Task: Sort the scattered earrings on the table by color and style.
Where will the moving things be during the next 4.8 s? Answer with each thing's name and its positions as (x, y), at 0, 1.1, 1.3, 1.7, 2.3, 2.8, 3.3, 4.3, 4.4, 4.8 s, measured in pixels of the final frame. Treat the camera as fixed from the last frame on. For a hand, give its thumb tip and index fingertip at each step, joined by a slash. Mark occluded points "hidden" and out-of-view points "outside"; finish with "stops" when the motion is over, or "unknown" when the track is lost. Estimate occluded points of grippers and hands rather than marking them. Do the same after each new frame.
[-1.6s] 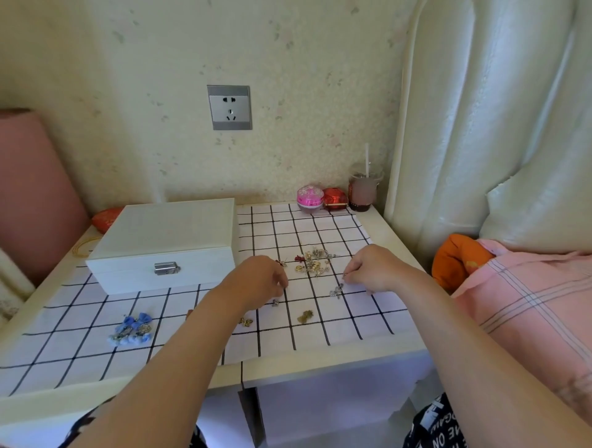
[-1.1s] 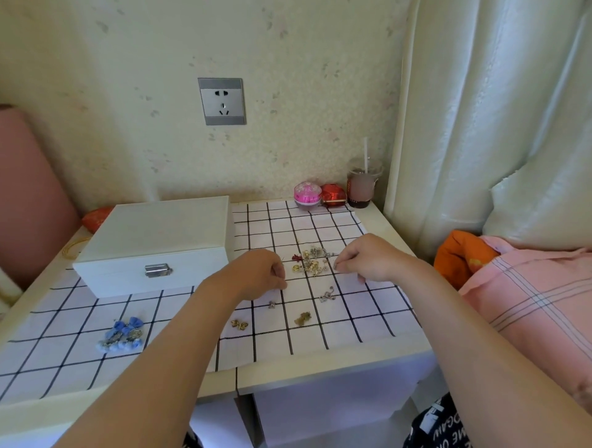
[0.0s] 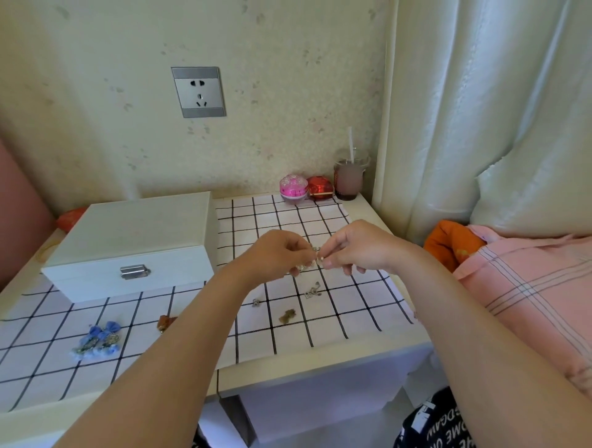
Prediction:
red bow earring: hidden hidden hidden (280, 240) (260, 259) stops
pale gold flower earring: (317, 252) (350, 298) stops
pale gold flower earring: hidden hidden hidden hidden (293, 219) (296, 229) (341, 283) (344, 298) stops
dark silver cluster earring: hidden hidden hidden hidden (304, 226) (314, 239) (322, 246) (338, 260) stops
left hand: (316, 253)/(314, 259) (289, 242)/(296, 236) (296, 249)/(298, 242) (287, 242)/(288, 234) (292, 218)/(292, 216) (299, 232)/(301, 228) (345, 284)/(348, 278) (286, 246)/(296, 240) (286, 244)/(296, 235) (291, 237)/(303, 227)
right hand: (325, 266)/(320, 259) (326, 240)/(319, 235) (310, 237)/(304, 237) (305, 240)/(303, 242) (300, 220)/(299, 225) (311, 231)/(309, 235) (335, 248)/(332, 253) (335, 238)/(322, 236) (329, 234)/(318, 233) (317, 244)/(313, 246)

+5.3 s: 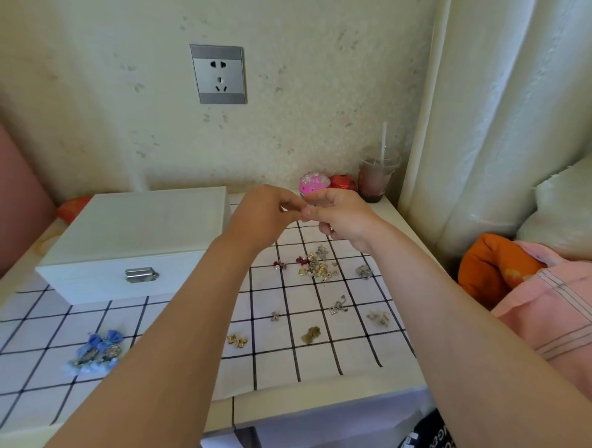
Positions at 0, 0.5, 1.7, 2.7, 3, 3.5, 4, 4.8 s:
left hand: (304, 212)/(309, 210) (298, 230)/(293, 236) (292, 279)/(295, 282) (233, 333)/(240, 335) (228, 305)/(238, 302) (234, 290)/(249, 277) (261, 300)/(266, 289) (279, 262)/(288, 251)
right hand: (303, 213)/(305, 201) (305, 235)/(302, 235) (330, 267)/(325, 263) (270, 319)/(262, 325) (263, 299)/(258, 303) (268, 304)/(264, 300) (302, 304)/(295, 297) (301, 258)/(294, 249)

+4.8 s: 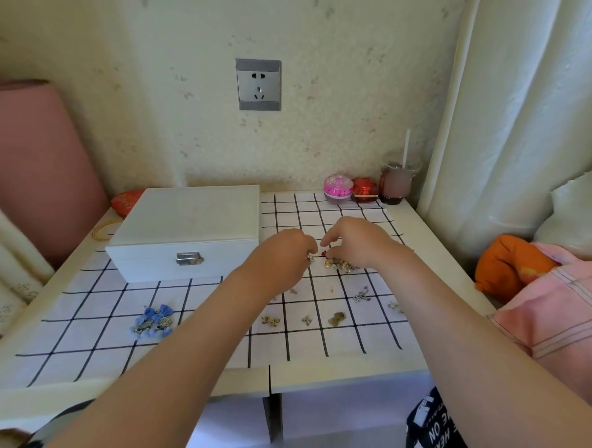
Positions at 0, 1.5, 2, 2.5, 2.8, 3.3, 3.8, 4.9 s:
red bow earring: (326, 254) hidden (325, 267) (325, 268) (325, 268) (325, 268) (325, 268) (307, 265)
small silver flower earrings: hidden hidden hidden hidden hidden hidden (330, 235) (329, 247)
left hand: (309, 253)/(317, 244) (323, 248)/(327, 246) (316, 233)/(318, 234) (320, 242)/(321, 242) (317, 250)/(320, 248) (322, 267)/(326, 256) (323, 233)/(323, 224) (308, 259)/(313, 257)
right hand: (327, 251)/(320, 243) (341, 237)/(339, 235) (325, 263)/(321, 263) (327, 260)/(320, 257) (331, 252)/(325, 254) (347, 279)/(333, 270) (331, 239)/(330, 230) (325, 252)/(322, 247)

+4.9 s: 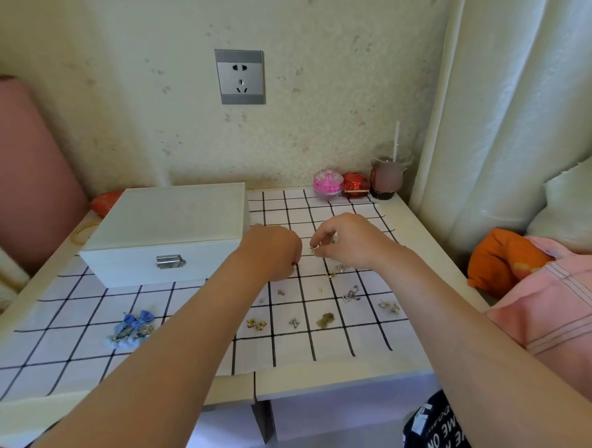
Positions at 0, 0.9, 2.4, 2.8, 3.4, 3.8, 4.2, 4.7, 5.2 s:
small silver flower earrings: (317, 246) (276, 272) (256, 354) stops
left hand: (296, 259)/(301, 256) (277, 281)/(273, 275) (313, 243)/(316, 234) (327, 247)/(328, 240) (320, 234)/(319, 225) (324, 212)/(323, 212) (313, 221)/(320, 222) (319, 259)/(323, 256) (319, 268)/(319, 266)
right hand: (312, 252)/(309, 246) (270, 282)/(269, 270) (353, 233)/(347, 227) (342, 232)/(329, 228) (332, 224)/(330, 226) (334, 211)/(332, 217) (333, 236)/(330, 237) (346, 241)/(346, 239) (362, 236)/(354, 235)

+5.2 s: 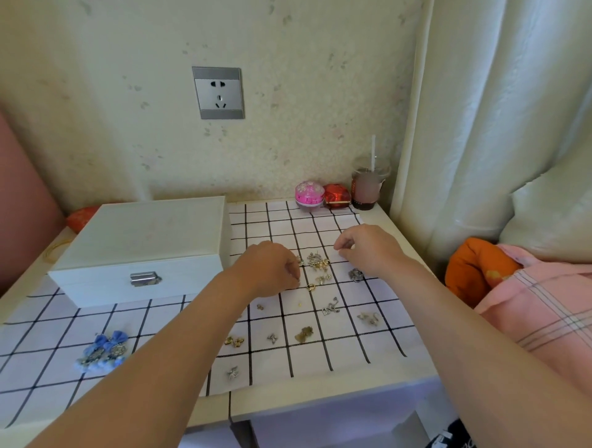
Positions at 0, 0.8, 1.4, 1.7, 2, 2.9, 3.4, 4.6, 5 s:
round silver earrings: hidden hidden hidden (324, 269) (329, 293) (334, 315) (336, 328) stops
small gold earring: hidden hidden hidden hidden hidden hidden (299, 261) (299, 234) (295, 240)
left hand: (299, 281)/(299, 279) (303, 267)/(308, 259) (310, 250)/(310, 247) (309, 264)/(309, 261) (309, 280)/(309, 277) (332, 323)/(337, 324) (296, 262)/(303, 260) (300, 232)/(304, 230) (297, 240)/(298, 237)
right hand: (342, 247)/(334, 247) (319, 263)/(315, 264) (326, 278)/(320, 274) (326, 274)/(324, 272) (331, 300)/(324, 292) (346, 331)/(341, 329) (333, 279)/(325, 274) (321, 278)/(317, 271) (330, 251)/(329, 248)

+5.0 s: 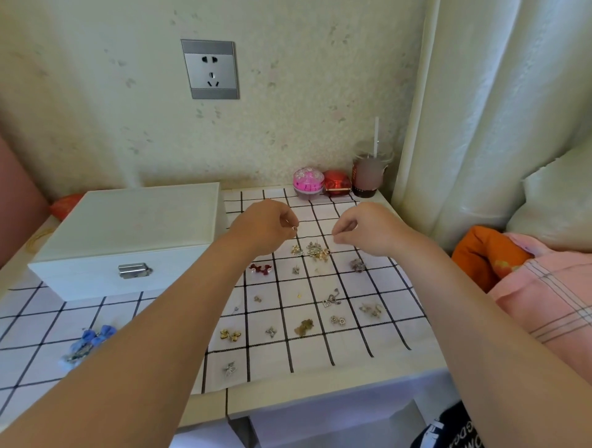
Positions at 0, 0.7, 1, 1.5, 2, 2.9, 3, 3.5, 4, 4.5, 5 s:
small gold earring: (294, 229) (280, 237) (280, 238) (280, 236) (280, 234) (282, 236) (282, 236) (282, 236) (304, 227) stops
left hand: (296, 229)/(298, 225) (278, 236)/(283, 236) (278, 237)/(284, 234) (277, 237)/(280, 224) (275, 236)/(291, 231) (294, 224)/(297, 220) (295, 216)/(295, 216) (303, 215)/(303, 212) (304, 230)/(305, 221) (305, 245)/(301, 243) (301, 232)/(298, 233)
right hand: (331, 240)/(330, 237) (326, 236)/(319, 234) (324, 254)/(319, 250) (290, 231)/(285, 225) (303, 241)/(297, 237) (315, 236)/(310, 231) (317, 219)/(314, 216) (309, 217)/(306, 213) (308, 224)/(303, 207) (318, 240)/(308, 234) (318, 230)/(313, 232)

